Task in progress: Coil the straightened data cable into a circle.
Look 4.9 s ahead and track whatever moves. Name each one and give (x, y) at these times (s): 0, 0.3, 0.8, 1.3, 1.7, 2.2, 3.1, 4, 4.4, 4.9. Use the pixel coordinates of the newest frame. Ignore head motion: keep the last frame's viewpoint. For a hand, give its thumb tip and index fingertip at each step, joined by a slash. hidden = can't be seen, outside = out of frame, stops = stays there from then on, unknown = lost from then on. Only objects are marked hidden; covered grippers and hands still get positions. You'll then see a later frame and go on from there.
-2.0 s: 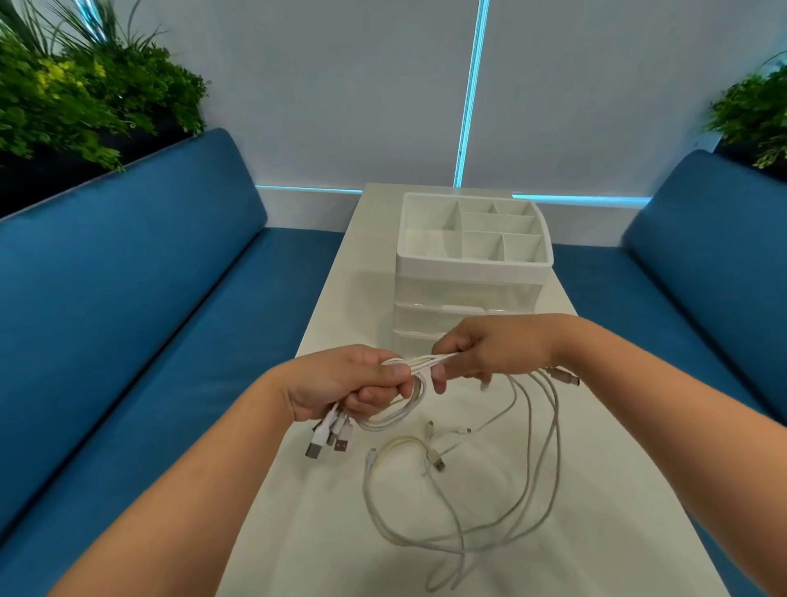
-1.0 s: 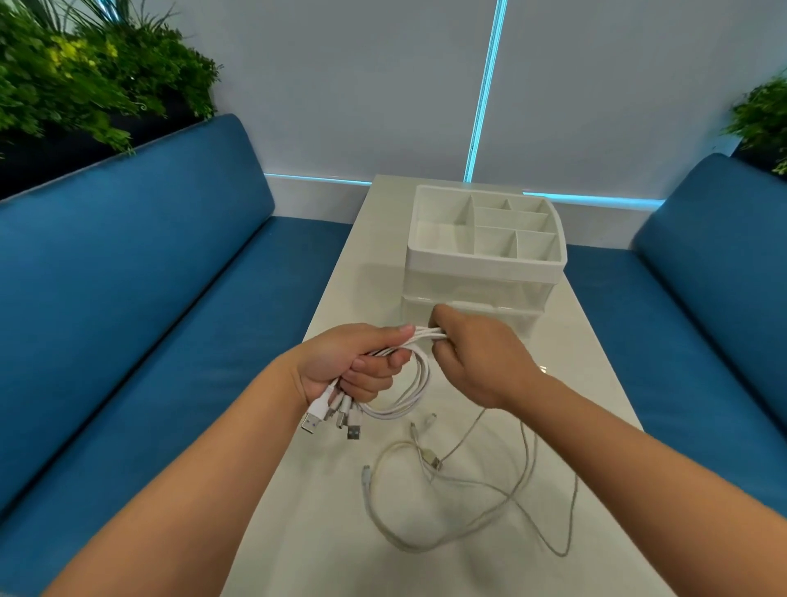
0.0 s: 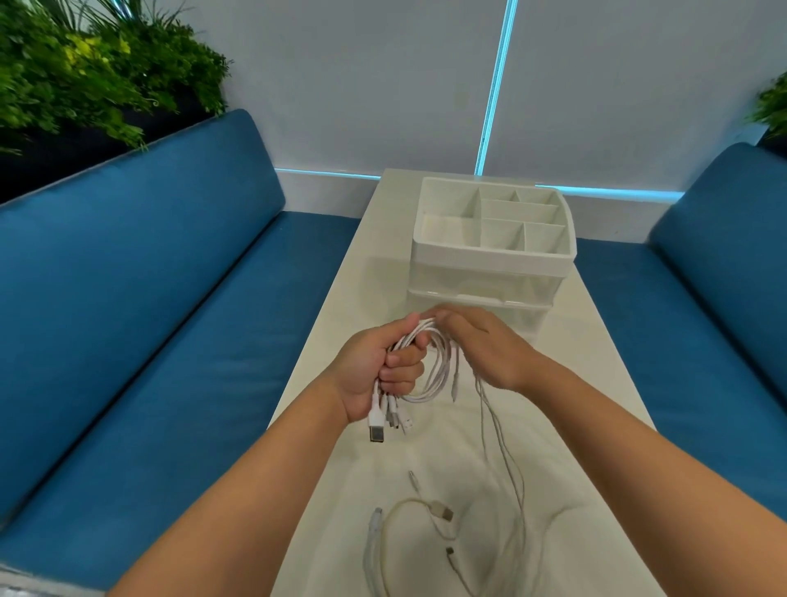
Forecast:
bundle of white USB cables: (421, 366) (404, 350) (410, 360) (413, 351) (418, 348) (405, 340) (409, 324) (420, 312) (421, 320) (417, 322)
left hand: (419, 314)/(422, 341) (376, 282)/(378, 347) (380, 294)/(401, 322) (381, 305)/(386, 320) (389, 307)/(399, 314) (357, 297)/(374, 302) (398, 288)/(405, 308) (386, 281)/(406, 279) (387, 265)/(421, 283) (389, 285)/(415, 309)
right hand: (439, 312)/(424, 339) (410, 321)/(394, 335) (425, 322)/(419, 346) (423, 307)/(424, 334) (428, 306)/(419, 331) (410, 337)/(404, 350) (425, 314)/(408, 324) (436, 299)/(433, 303) (436, 300)/(442, 305) (433, 294)/(426, 307)

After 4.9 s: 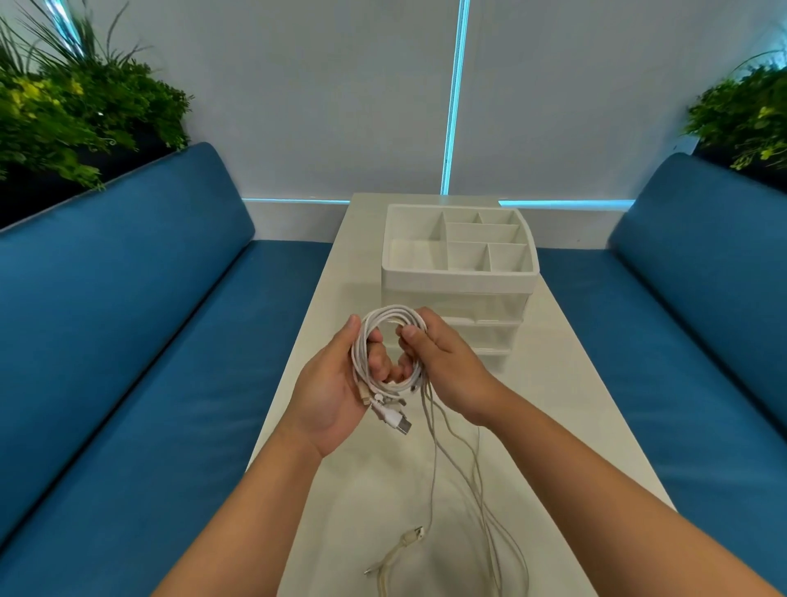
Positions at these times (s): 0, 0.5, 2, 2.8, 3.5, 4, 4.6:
bundle of white USB cables: (390, 353) (388, 347) (371, 365) (362, 367) (346, 401) (382, 399) (367, 380)
left hand: (359, 318)/(387, 342) (360, 265)/(399, 333) (349, 309)/(359, 336) (331, 317)/(339, 327) (343, 328)/(358, 342) (385, 331)/(387, 392) (377, 310)/(364, 364)
right hand: (404, 324)/(398, 337) (391, 310)/(388, 321) (394, 332)/(387, 378) (402, 407)/(416, 411) (366, 417)/(360, 414) (366, 376)/(398, 370) (392, 335)/(385, 350)

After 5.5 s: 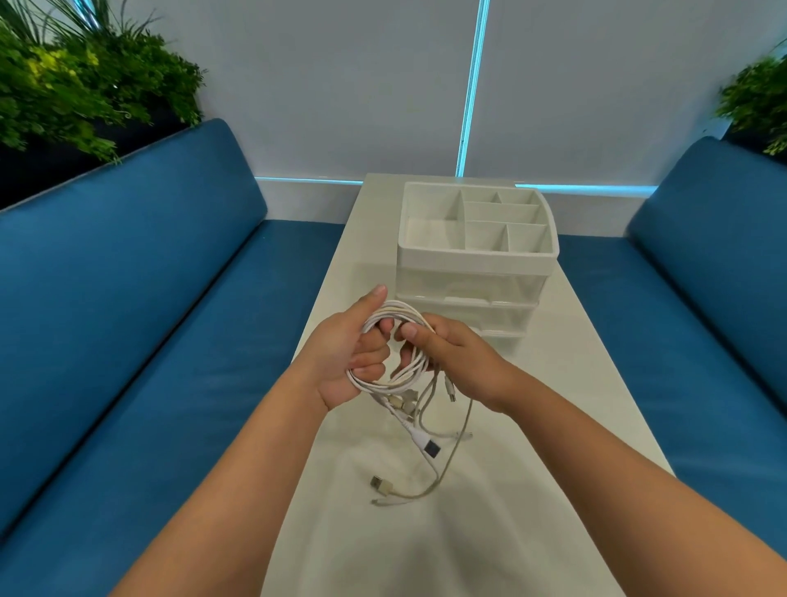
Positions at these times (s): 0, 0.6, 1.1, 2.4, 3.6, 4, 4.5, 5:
bundle of white USB cables: (391, 353) (407, 367) (398, 348) (364, 353) (425, 373) (408, 364) (401, 351) (413, 337)
left hand: (386, 287)/(386, 329) (414, 299)/(402, 341) (381, 278)/(385, 316) (361, 297)/(373, 311) (449, 313)/(425, 369) (449, 299)/(413, 343) (443, 267)/(416, 324) (447, 288)/(429, 320)
right hand: (404, 324)/(391, 337) (407, 323)/(402, 345) (405, 318)/(396, 338) (394, 377)/(379, 374) (430, 313)/(422, 324) (435, 303)/(411, 304) (413, 333)/(402, 326) (433, 308)/(421, 315)

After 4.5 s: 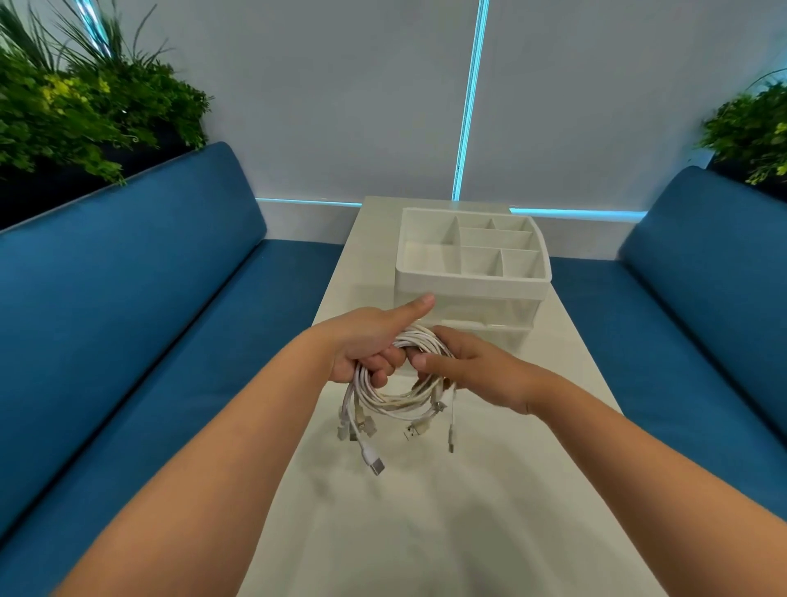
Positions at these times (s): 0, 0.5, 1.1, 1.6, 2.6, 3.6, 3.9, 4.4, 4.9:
bundle of white USB cables: (398, 374) (410, 361) (411, 347) (420, 347) (431, 354) (430, 366) (430, 367) (435, 358) (428, 344)
left hand: (439, 293)/(413, 348) (444, 313)/(426, 344) (419, 287)/(421, 318) (434, 287)/(433, 317) (446, 301)/(433, 326) (442, 317)/(427, 342) (440, 319)/(430, 343) (443, 311)/(423, 336) (445, 301)/(431, 320)
right hand: (410, 356)/(400, 349) (430, 332)/(418, 339) (449, 326)/(421, 305) (448, 335)/(426, 320) (442, 356)/(424, 352) (432, 366)/(436, 365) (422, 364)/(428, 367) (422, 375)/(453, 360) (417, 348)/(417, 349)

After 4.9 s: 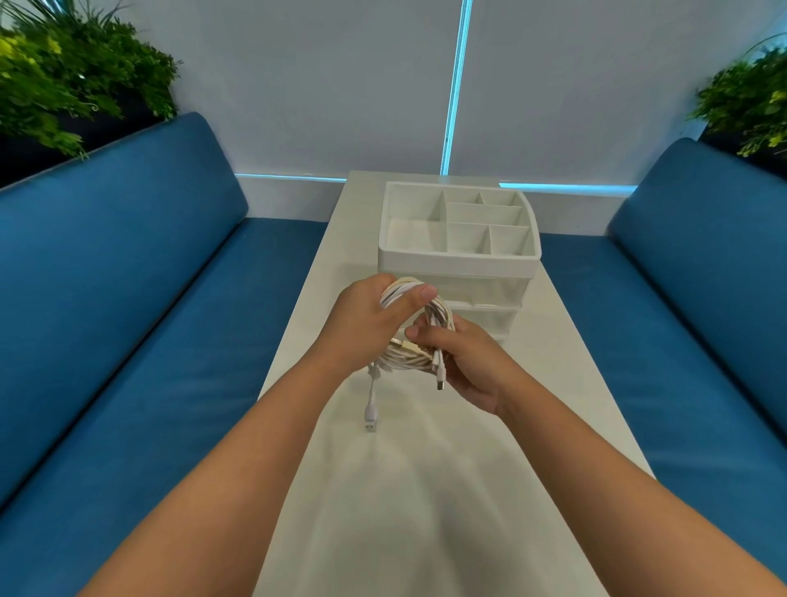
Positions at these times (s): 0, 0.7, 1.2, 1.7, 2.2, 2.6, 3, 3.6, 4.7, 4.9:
bundle of white USB cables: (412, 327) (421, 314) (404, 323) (417, 332) (441, 326) (438, 360) (428, 363) (422, 361) (437, 352) (437, 351)
left hand: (429, 282)/(415, 302) (408, 258)/(421, 281) (415, 268)/(410, 293) (425, 262)/(412, 272) (447, 328)/(447, 302) (427, 355)/(437, 320) (417, 357)/(422, 313) (430, 363)/(405, 347) (417, 325)/(434, 344) (417, 327)/(416, 325)
right hand: (400, 332)/(401, 332) (409, 313)/(441, 296) (403, 328)/(414, 304) (442, 265)/(426, 293) (487, 281)/(459, 314) (449, 301)/(439, 329) (419, 346)/(419, 353) (423, 349)/(433, 355) (431, 333)/(426, 337) (432, 330)/(431, 338)

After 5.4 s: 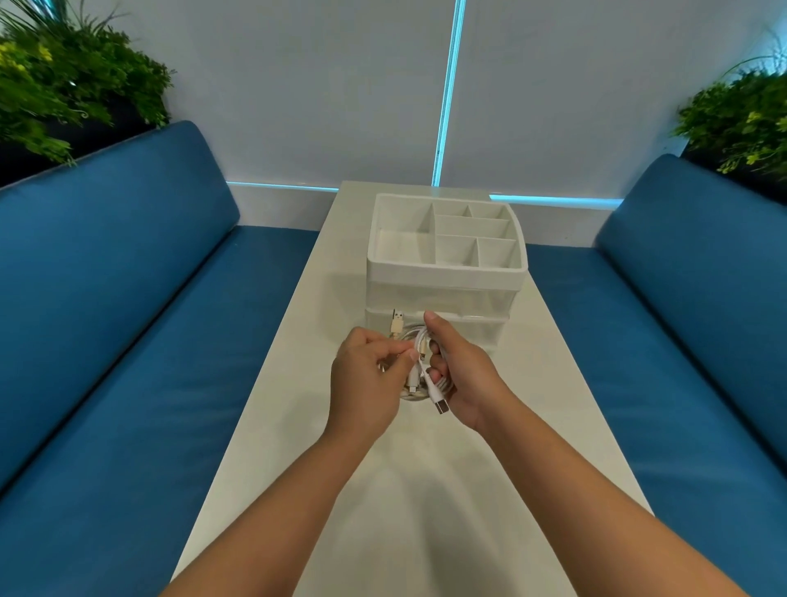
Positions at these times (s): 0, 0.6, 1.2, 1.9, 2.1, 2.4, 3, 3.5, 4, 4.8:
bundle of white USB cables: (419, 364) (404, 363) (406, 363) (403, 367) (408, 370) (402, 370) (406, 368) stops
left hand: (413, 348)/(414, 341) (404, 347)/(408, 340) (390, 346)/(409, 345) (391, 353)/(410, 348) (396, 355)/(414, 351) (392, 354)/(406, 344) (397, 348)/(409, 335) (394, 353)/(405, 345) (393, 355)/(398, 352) (395, 345)/(401, 344)
right hand: (423, 314)/(429, 346) (399, 347)/(396, 350) (399, 355)/(405, 347) (400, 370)/(400, 354) (404, 392)/(400, 360) (404, 386)/(400, 363) (396, 381)/(400, 366) (399, 375)/(403, 357) (400, 377)/(401, 362) (410, 362)/(414, 344)

